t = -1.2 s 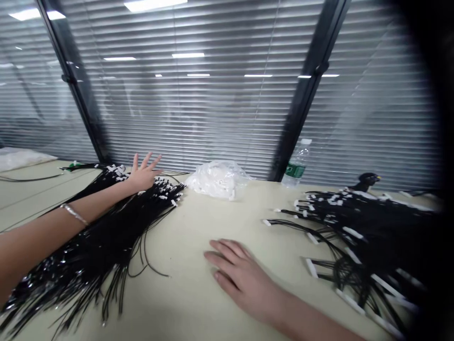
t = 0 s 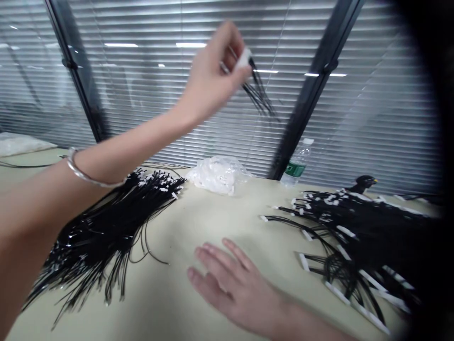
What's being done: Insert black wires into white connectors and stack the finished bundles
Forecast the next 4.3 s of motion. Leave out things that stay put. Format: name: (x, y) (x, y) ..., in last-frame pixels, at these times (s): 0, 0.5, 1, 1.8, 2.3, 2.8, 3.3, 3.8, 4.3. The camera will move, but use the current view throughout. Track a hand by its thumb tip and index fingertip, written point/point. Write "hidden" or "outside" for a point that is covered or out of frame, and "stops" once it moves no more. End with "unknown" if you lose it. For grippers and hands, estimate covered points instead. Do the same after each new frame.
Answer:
black wire bundle with white connector: (257, 90) (304, 248) (274, 251) (226, 256) (228, 268) (216, 284) (214, 288) (217, 279) (207, 279)
small white connector piece: hidden hidden hidden hidden (217, 211) (202, 272) (201, 275) (200, 265) (193, 259)
left hand: (209, 56)/(219, 97) (279, 225)/(292, 226) unknown
right hand: (211, 293)/(189, 274) (164, 243)/(154, 220) (210, 242)/(203, 221) (216, 178)/(219, 174) (222, 203)/(218, 209) (211, 263)/(203, 270) (210, 269)/(203, 275) (213, 263)/(211, 266) (211, 275)/(212, 287)

